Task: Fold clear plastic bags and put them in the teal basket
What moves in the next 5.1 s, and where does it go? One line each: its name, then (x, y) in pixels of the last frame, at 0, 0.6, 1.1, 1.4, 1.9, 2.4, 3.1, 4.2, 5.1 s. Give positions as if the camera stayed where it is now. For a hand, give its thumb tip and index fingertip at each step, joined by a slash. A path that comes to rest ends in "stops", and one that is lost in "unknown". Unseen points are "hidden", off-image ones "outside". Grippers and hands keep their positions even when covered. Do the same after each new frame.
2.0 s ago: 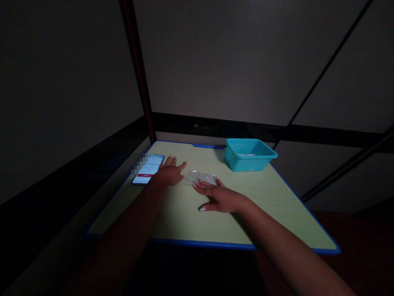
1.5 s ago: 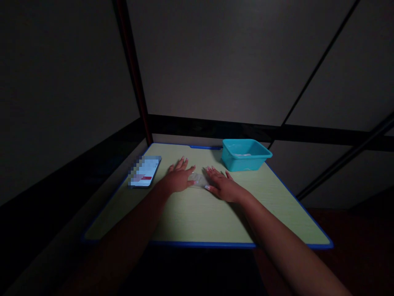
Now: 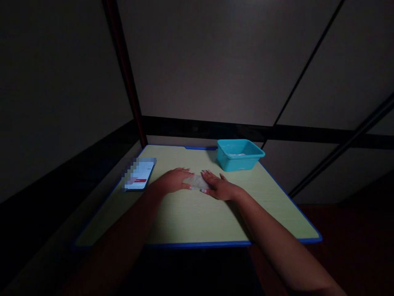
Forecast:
left hand: (190, 187)/(193, 177) (183, 186)/(182, 179) (183, 173)/(182, 177) (186, 177)/(185, 174) (187, 173)/(186, 167) (185, 170)/(185, 170) (188, 161)/(185, 163) (193, 168)/(191, 172) (213, 190)/(210, 172)

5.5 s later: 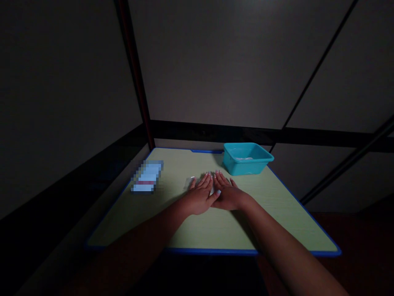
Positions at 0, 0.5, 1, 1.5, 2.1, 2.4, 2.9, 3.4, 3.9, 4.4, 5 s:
left hand: (218, 192)/(215, 179) (222, 194)/(215, 178) (223, 195)/(214, 179) (208, 186)/(200, 174) (200, 182)/(191, 170) unknown
right hand: (209, 205)/(212, 176) (209, 208)/(212, 178) (209, 208)/(211, 179) (204, 204)/(210, 178) (211, 188)/(211, 175) (212, 187)/(211, 175) (212, 187)/(212, 174) (227, 168)/(223, 166) (222, 171)/(220, 171) (224, 171)/(222, 172) (221, 173)/(218, 175)

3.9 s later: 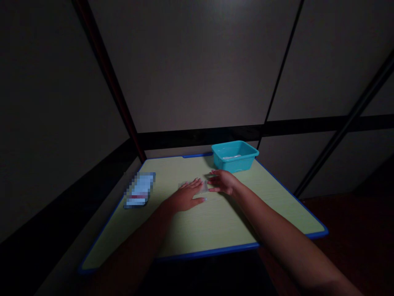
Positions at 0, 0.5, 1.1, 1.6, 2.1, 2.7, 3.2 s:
clear plastic bag: (197, 186) (197, 186) (197, 185) (197, 186) (198, 186) (194, 188) (195, 194)
left hand: (205, 199)/(205, 184) (204, 200)/(204, 183) (205, 200)/(206, 184) (205, 200)/(206, 185) (207, 203)/(203, 182) (192, 177)/(193, 170) (198, 182)/(200, 187)
right hand: (212, 172)/(210, 173) (214, 172)/(213, 174) (212, 175)/(210, 177) (208, 184)/(206, 185) (203, 182)/(206, 186) (201, 179)/(204, 181) (202, 178)/(204, 180)

